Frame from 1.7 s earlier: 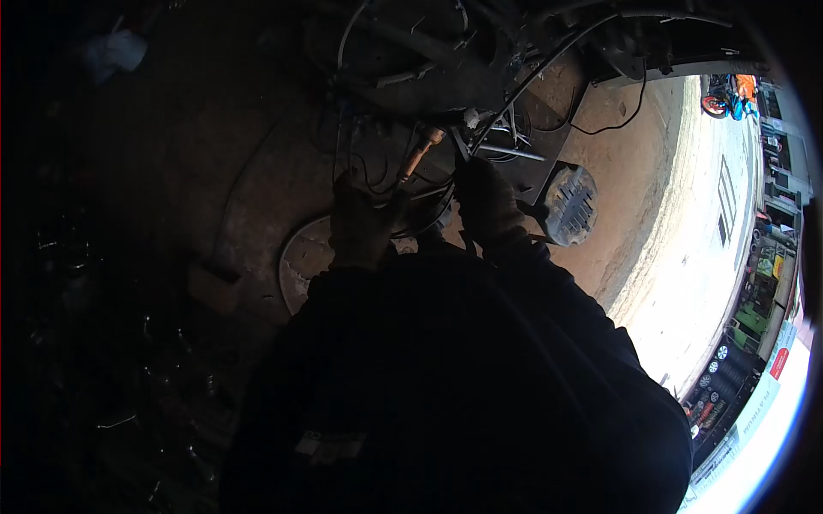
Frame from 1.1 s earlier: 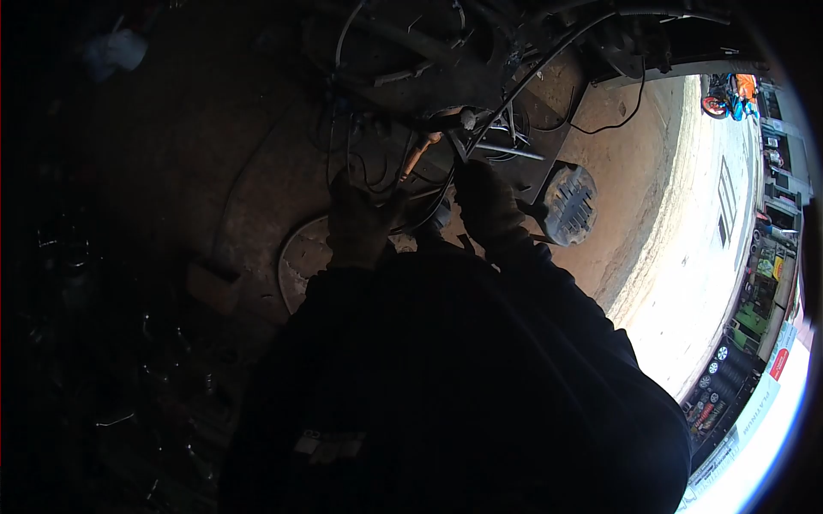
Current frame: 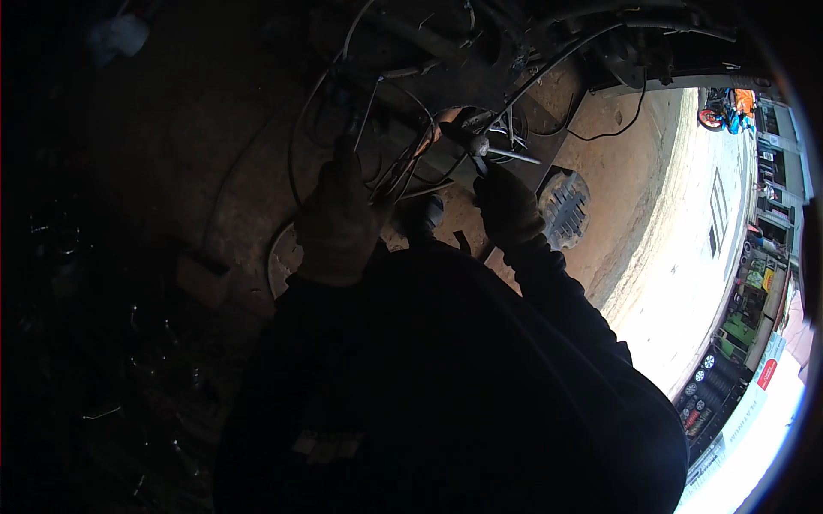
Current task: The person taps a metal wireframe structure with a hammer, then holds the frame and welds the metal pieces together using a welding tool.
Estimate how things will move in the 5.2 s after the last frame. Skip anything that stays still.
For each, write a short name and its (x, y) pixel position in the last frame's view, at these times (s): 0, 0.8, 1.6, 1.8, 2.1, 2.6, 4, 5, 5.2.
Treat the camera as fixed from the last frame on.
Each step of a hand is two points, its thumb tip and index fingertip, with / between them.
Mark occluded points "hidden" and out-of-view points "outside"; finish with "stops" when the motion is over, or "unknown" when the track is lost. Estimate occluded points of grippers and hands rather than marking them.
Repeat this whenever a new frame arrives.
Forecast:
metal hammer: (475, 154) (465, 146) (509, 143) (499, 147) (477, 148) (468, 143) (477, 128) (500, 120) (505, 118)
curved metal wire frame: (365, 134) (369, 125) (386, 148) (384, 143) (389, 149) (397, 163) (387, 131) stops
left hand: (397, 193)/(344, 137) (372, 170)/(358, 113) (382, 210)/(374, 155) (384, 198)/(370, 146) (396, 194)/(376, 148) (406, 194)/(382, 151) (378, 169)/(398, 127) (365, 175)/(391, 134) (368, 182)/(386, 139)
right hand: (478, 187)/(479, 170) (476, 174)/(474, 148) (499, 180)/(497, 172) (485, 195)/(490, 179) (473, 187)/(473, 175) (467, 184)/(466, 168) (489, 163)/(481, 147) (495, 168)/(492, 148) (505, 170)/(501, 147)

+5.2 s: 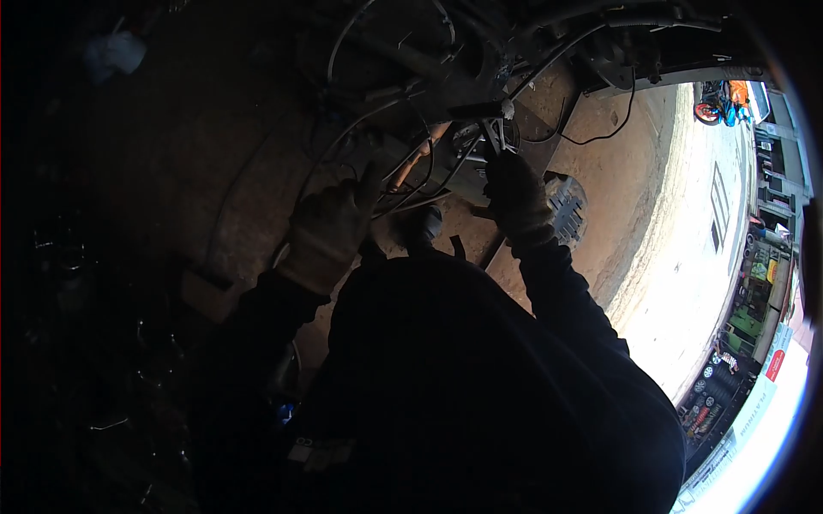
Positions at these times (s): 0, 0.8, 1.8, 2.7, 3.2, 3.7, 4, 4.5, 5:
metal hammer: (489, 131) (455, 121) (457, 111) (465, 127) (437, 159) (430, 167) (442, 158) stops
curved metal wire frame: (375, 152) (359, 161) (355, 162) stops
left hand: (357, 202)/(371, 161) (353, 214)/(358, 160) (334, 201)/(353, 157) (348, 200)/(352, 154) (340, 198)/(345, 148) (329, 198)/(341, 149) (349, 203)/(341, 148) (325, 193)/(348, 149) (327, 198)/(345, 157)
right hand: (491, 183)/(485, 160) (471, 172)/(457, 138) (484, 142)/(464, 124) (475, 168)/(470, 139) (469, 161)/(453, 139) (464, 166)/(446, 141) (467, 157)/(454, 132) (465, 166)/(449, 138) (466, 158)/(452, 135)

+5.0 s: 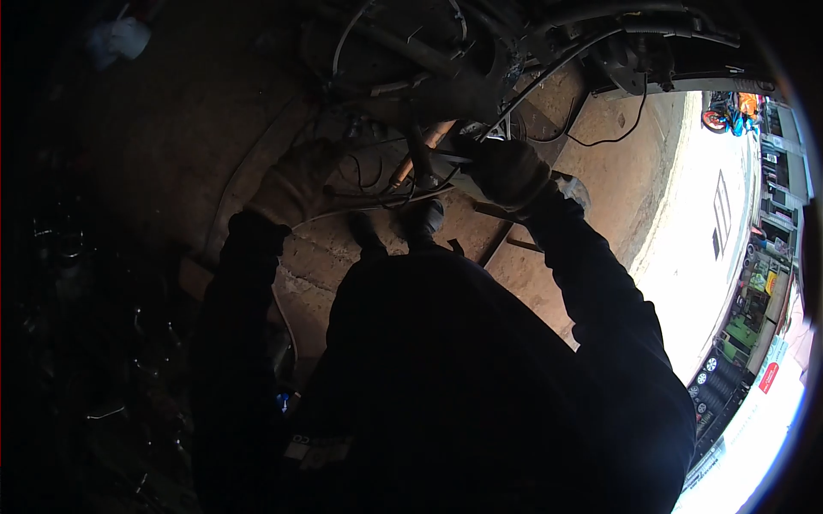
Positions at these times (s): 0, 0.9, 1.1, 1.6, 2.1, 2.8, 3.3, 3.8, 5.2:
metal hammer: (442, 155) (463, 102) (460, 110) (458, 129) (480, 142) (474, 142) (460, 141) (469, 144) (460, 134)
curved metal wire frame: (356, 152) (359, 152) (359, 154) (359, 155) (368, 167) (371, 165) (371, 163) (363, 160) (358, 144)
left hand: (328, 194)/(348, 152) (360, 206)/(355, 143) (362, 208)/(358, 146) (355, 206)/(359, 151) (338, 193)/(371, 157) (362, 200)/(364, 154) (360, 191)/(369, 156) (355, 199)/(366, 150) (331, 164)/(363, 128)
right hand: (472, 158)/(459, 134) (490, 136)/(471, 113) (489, 140)/(469, 116) (489, 158)/(465, 136) (481, 178)/(484, 152) (476, 177)/(483, 144) (463, 178)/(473, 143) (472, 178)/(479, 147) (475, 168)/(474, 135)

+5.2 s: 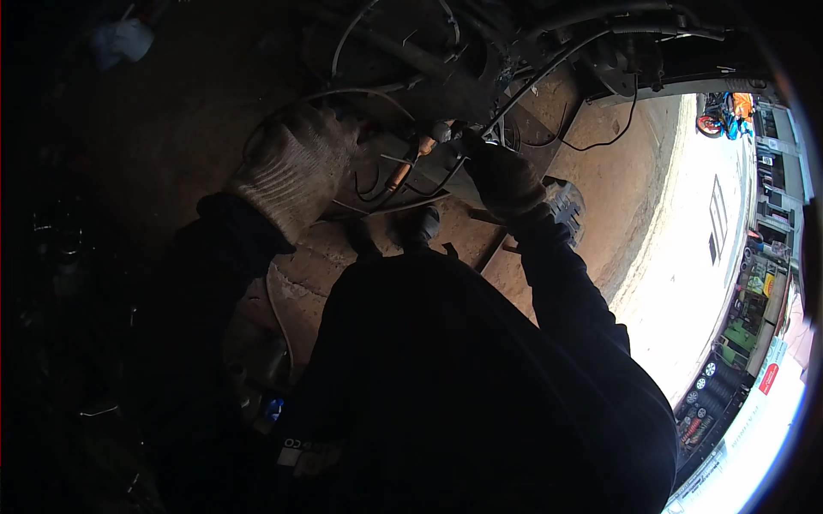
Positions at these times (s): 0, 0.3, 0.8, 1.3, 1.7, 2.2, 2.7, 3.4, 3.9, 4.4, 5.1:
metal hammer: (453, 132) (456, 146) (487, 138) (444, 129) (437, 127) (508, 88) (489, 71) (493, 75) stops
curved metal wire frame: (354, 141) (351, 143) (362, 158) (372, 162) (374, 159) (366, 162) (372, 139) (398, 62) (457, 63) (432, 105) (458, 165)
left hand: (328, 160)/(359, 126) (325, 155)/(356, 123) (338, 202)/(349, 164) (352, 209)/(357, 167) (352, 210)/(356, 169) (338, 209)/(325, 164) (338, 183)/(283, 121) (385, 174)/(304, 74) (415, 183)/(401, 85) (411, 196)/(335, 98) (375, 202)/(351, 143)
right hand: (468, 166)/(466, 133) (470, 164)/(463, 133) (481, 178)/(482, 159) (450, 166)/(452, 142) (441, 166)/(443, 140) (500, 120)/(501, 108) (470, 102)/(467, 92) (490, 119)/(493, 109) (474, 173)/(473, 159) (485, 197)/(467, 171) (527, 260)/(513, 219)

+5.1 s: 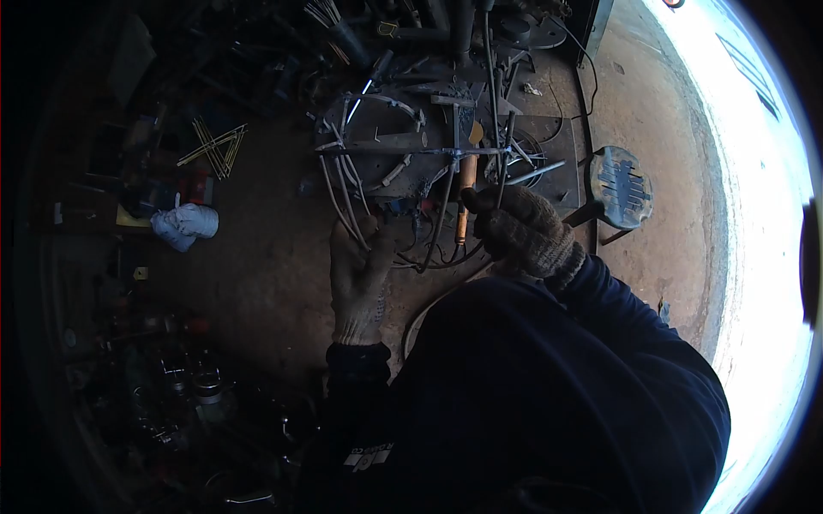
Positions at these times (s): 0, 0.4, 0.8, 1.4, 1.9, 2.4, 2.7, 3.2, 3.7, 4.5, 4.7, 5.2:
metal hammer: (455, 121) (455, 121) (455, 121) (455, 121) (455, 121) (455, 121) (455, 121) (455, 121) (455, 121) (525, 177) (498, 180) (477, 168)
curved metal wire frame: (414, 193) (412, 201) (400, 216) (358, 220) (372, 242) (385, 225) (390, 223) (388, 205) (395, 185) (382, 159) (378, 161) (372, 165)
left hand: (385, 241)/(362, 217) (436, 266)/(376, 204) (404, 245)/(396, 213) (345, 264)/(358, 225) (342, 261)/(386, 225) (298, 298)/(354, 220) (343, 259)/(355, 227) (354, 253)/(339, 214) (377, 229)/(354, 207) (365, 201)/(343, 159) (365, 206)/(338, 157) (377, 208)/(339, 171)
right hand: (493, 219)/(473, 200) (497, 223)/(475, 206) (487, 235)/(468, 214) (505, 208)/(512, 158) (459, 255)/(433, 206) (457, 260)/(435, 196) (469, 257)/(445, 221) (470, 151)/(471, 164) (454, 162)/(459, 152) (530, 200)/(531, 187) (501, 205)/(501, 205) (486, 201)/(486, 196)

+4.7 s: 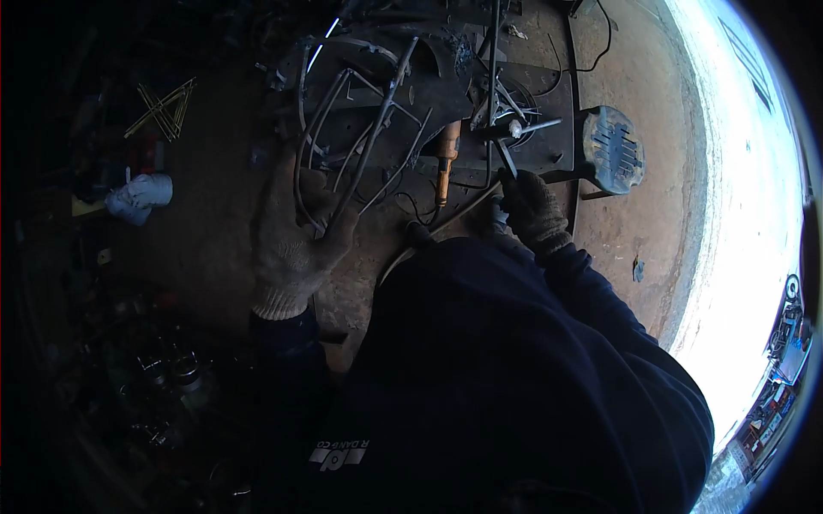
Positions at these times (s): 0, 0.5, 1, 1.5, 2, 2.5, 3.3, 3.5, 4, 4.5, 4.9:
metal hammer: (503, 150) (479, 134) (471, 129) (461, 120) (469, 122) (452, 124) (504, 120) (496, 127) (453, 133) stops
curved metal wire frame: (359, 141) (351, 148) (396, 135) (410, 137) (410, 137) (375, 129) (377, 152) (374, 149) stops
left hand: (344, 207)/(300, 140) (363, 214)/(302, 158) (401, 208)/(333, 138) (421, 209)/(348, 135) (403, 211)/(342, 128) (339, 191)/(312, 110) (360, 211)/(325, 143) (356, 203)/(329, 144) (377, 201)/(333, 145) (380, 198)/(335, 151) (369, 195)/(329, 147)
right hand: (506, 183)/(502, 179) (489, 179)/(487, 169) (484, 186)/(484, 161) (477, 172)/(479, 137) (492, 167)/(488, 138) (492, 153)/(476, 124) (513, 162)/(515, 144) (508, 168)/(503, 149) (479, 167)/(473, 137) stops

